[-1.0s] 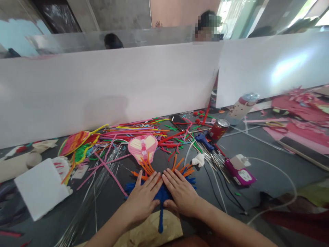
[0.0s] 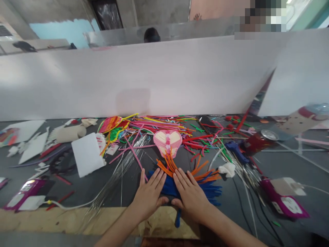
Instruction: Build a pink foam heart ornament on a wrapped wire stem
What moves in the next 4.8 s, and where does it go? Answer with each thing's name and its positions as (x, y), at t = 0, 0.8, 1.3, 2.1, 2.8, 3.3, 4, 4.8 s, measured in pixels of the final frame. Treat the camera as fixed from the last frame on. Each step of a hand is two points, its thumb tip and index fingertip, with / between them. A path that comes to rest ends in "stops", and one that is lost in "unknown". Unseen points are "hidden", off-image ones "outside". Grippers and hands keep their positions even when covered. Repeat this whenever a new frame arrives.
pink heart ornament: (168, 142) (168, 142) (168, 142) (167, 140) (168, 131) (164, 137) stops
thin straight silver wire: hidden hidden hidden hidden hidden (123, 163) (114, 156) (95, 160)
left hand: (168, 199)/(168, 175) (155, 172)/(157, 169) (163, 167)/(162, 166) (160, 164)/(162, 151) (156, 148)/(156, 142) (127, 161)/(127, 162) (119, 157)/(118, 162) (98, 158)/(99, 160)
right hand: (171, 199)/(172, 174) (198, 169)/(192, 159) (194, 172)/(186, 167) (195, 174)/(189, 170) (193, 177)/(188, 173) (192, 179)/(187, 176) (194, 178)/(188, 175) (182, 200)/(173, 178)

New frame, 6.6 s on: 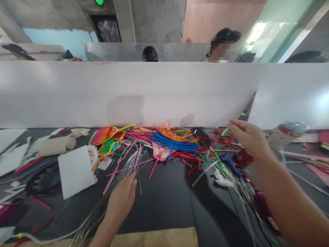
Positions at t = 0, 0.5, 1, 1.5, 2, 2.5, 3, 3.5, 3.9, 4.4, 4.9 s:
heart-shaped wire frame with green pipe cleaner: (226, 132) (194, 206) (174, 202) (174, 202) (174, 202) (174, 202) (174, 202) (174, 202) (174, 202) (173, 198) (174, 194)
thin straight silver wire: (134, 177) (140, 190) (154, 186) (166, 185) (179, 192) (182, 190) (179, 187) (176, 190) (162, 193) (172, 184) (172, 173)
left hand: (134, 181)/(136, 174) (136, 195)/(141, 187) (150, 191)/(155, 187) (153, 188)/(156, 187) (151, 203)/(153, 190) (149, 203)/(155, 193) (157, 199)/(162, 197) (152, 196)/(154, 199) (143, 204)/(144, 209) (162, 233)/(163, 239) (164, 215)/(164, 218)
right hand: (230, 126)/(230, 121) (196, 181)/(192, 178) (188, 156)/(182, 155) (199, 183)/(193, 184) (210, 190)/(207, 190) (210, 197)/(200, 196) (208, 183)/(198, 180) (201, 185)/(196, 185) (200, 209)/(192, 204) (194, 246)/(188, 244) (207, 210)/(198, 205)

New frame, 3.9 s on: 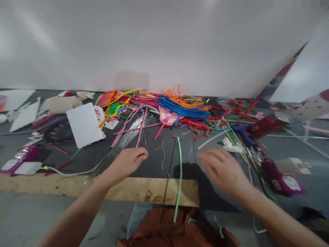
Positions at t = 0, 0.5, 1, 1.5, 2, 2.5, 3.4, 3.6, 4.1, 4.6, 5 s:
thin straight silver wire: (164, 150) (175, 142) (176, 134) (177, 135) (176, 131) (178, 125) (182, 128) (183, 127) (192, 121) (188, 122) (188, 114)
left hand: (146, 156)/(146, 161) (162, 178)/(163, 183) (165, 166)/(165, 169) (160, 138)/(161, 141) (160, 134)/(160, 138) (161, 126)/(161, 129) (164, 123)/(163, 124) (163, 127)/(160, 120) (163, 156)/(167, 151) (170, 133)/(171, 133) (175, 133)/(175, 134)
right hand: (202, 163)/(194, 159) (190, 191)/(185, 189) (208, 165)/(199, 162) (196, 134)/(190, 134) (192, 130)/(189, 133) (197, 125)/(194, 128) (203, 134)/(201, 135) (206, 134)/(204, 135) (210, 136)/(208, 137) (204, 136)/(201, 137) (194, 134)/(192, 136)

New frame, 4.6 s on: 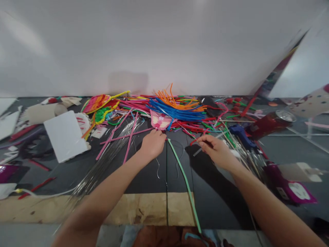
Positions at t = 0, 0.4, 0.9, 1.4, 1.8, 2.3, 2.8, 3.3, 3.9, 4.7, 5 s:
heart-shaped wire frame with green pipe cleaner: (170, 163) (172, 162) (173, 167) (173, 168) (173, 168) (173, 170) (172, 172) (170, 169) stops
thin straight silver wire: (182, 126) (181, 119) (177, 121) (174, 123) (174, 123) (174, 123) (172, 125) (171, 123) (179, 128) (177, 136) (176, 135)
left hand: (164, 139)/(164, 139) (168, 140)/(169, 141) (166, 146)/(169, 148) (173, 147)/(173, 150) (170, 147)/(171, 150) (172, 148)/(173, 150) (169, 152)/(168, 154) (165, 151)/(165, 153) (160, 152)/(163, 151) stops
right hand: (200, 143)/(197, 143) (188, 142)/(186, 142) (181, 146)/(181, 149) (181, 147)/(180, 150) (181, 148)/(181, 151) (181, 148)/(180, 152) (181, 149)/(180, 152) (185, 143)/(180, 139) (206, 140)/(206, 141) (203, 139)/(204, 141) (200, 138)/(203, 141)

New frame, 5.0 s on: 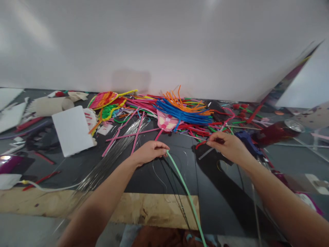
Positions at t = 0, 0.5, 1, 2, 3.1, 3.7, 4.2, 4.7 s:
thin straight silver wire: (182, 137) (181, 140) (182, 144) (181, 147) hidden hidden hidden hidden
right hand: (207, 142)/(210, 145) (208, 144)/(206, 145) (208, 147)/(206, 148) (187, 147)/(181, 147) (187, 147)/(181, 149) stops

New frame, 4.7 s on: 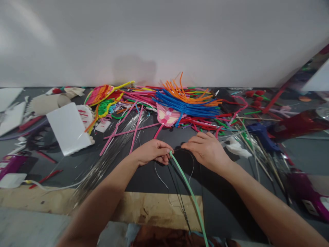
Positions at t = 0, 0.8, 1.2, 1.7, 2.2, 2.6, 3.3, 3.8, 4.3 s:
right hand: (188, 146)/(182, 147) (188, 146)/(182, 148) (188, 146)/(182, 148) (187, 146)/(181, 148) (185, 148)/(181, 149) (186, 149)/(182, 151) (185, 149)/(181, 150) stops

